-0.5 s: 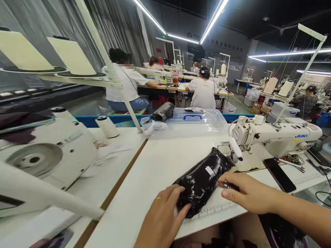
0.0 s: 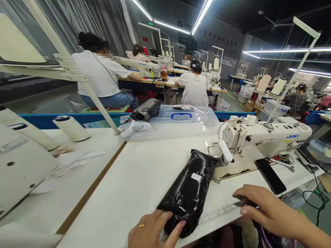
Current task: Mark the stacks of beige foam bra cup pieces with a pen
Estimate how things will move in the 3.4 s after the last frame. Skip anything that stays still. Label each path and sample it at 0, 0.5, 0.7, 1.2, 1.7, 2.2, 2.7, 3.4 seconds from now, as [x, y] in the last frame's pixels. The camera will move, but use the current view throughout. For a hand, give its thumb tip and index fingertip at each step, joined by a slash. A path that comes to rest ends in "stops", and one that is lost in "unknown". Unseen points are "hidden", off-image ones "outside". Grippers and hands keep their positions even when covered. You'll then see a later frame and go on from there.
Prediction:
black plastic package: [197, 190] [204, 189] [211, 184] [212, 180] [213, 188] [197, 178] [198, 129] [201, 197]
dark thread snips: [246, 203] [237, 212] [224, 205] [239, 185] [251, 170] stops
right hand: [241, 210]/[232, 200] [239, 219]/[231, 209] [229, 209]/[228, 208] [223, 207]/[226, 210] [222, 223]/[213, 210] unknown

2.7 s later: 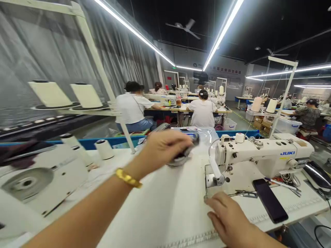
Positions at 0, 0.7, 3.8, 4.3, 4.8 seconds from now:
black plastic package: [181, 148] [181, 212] hidden hidden hidden
white pen: [283, 185] [283, 185] [283, 185] [283, 185] [273, 176]
left hand: [191, 144]/[190, 145] [184, 208]/[189, 213] unknown
right hand: [212, 216]/[202, 204] [178, 239]/outside unknown

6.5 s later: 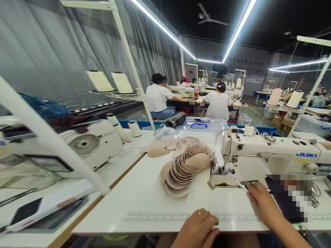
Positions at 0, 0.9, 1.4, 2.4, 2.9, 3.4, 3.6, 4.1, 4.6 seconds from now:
white pen: [241, 185] [250, 184] stops
beige foam cup piece: hidden hidden [195, 193] [200, 199] [213, 200] [214, 199] [214, 199] [215, 198] hidden
beige foam cup piece: hidden hidden [182, 202] [172, 197] [174, 206] [163, 201] [163, 202] [165, 205] [165, 205]
beige foam cup piece: hidden hidden hidden hidden hidden [179, 196] [176, 198] [149, 202] [158, 198]
beige foam cup piece: hidden hidden hidden hidden hidden [195, 188] [193, 193] [222, 191] [214, 204]
left hand: [214, 232]/[217, 232] [157, 184]/[169, 178] [180, 212]/[184, 187] [148, 197]/[163, 193] [163, 220]/[175, 221] [162, 185]/[159, 176] [173, 201]/[175, 187] [149, 206]/[148, 206] [153, 203]/[134, 225]
right hand: [251, 192]/[245, 186] [190, 201]/[186, 195] [206, 200]/[204, 200] [212, 203]/[207, 205] [220, 195]/[219, 196] [204, 194]/[199, 189] [199, 189]/[196, 193] [226, 192]/[221, 188] [224, 205]/[217, 198]

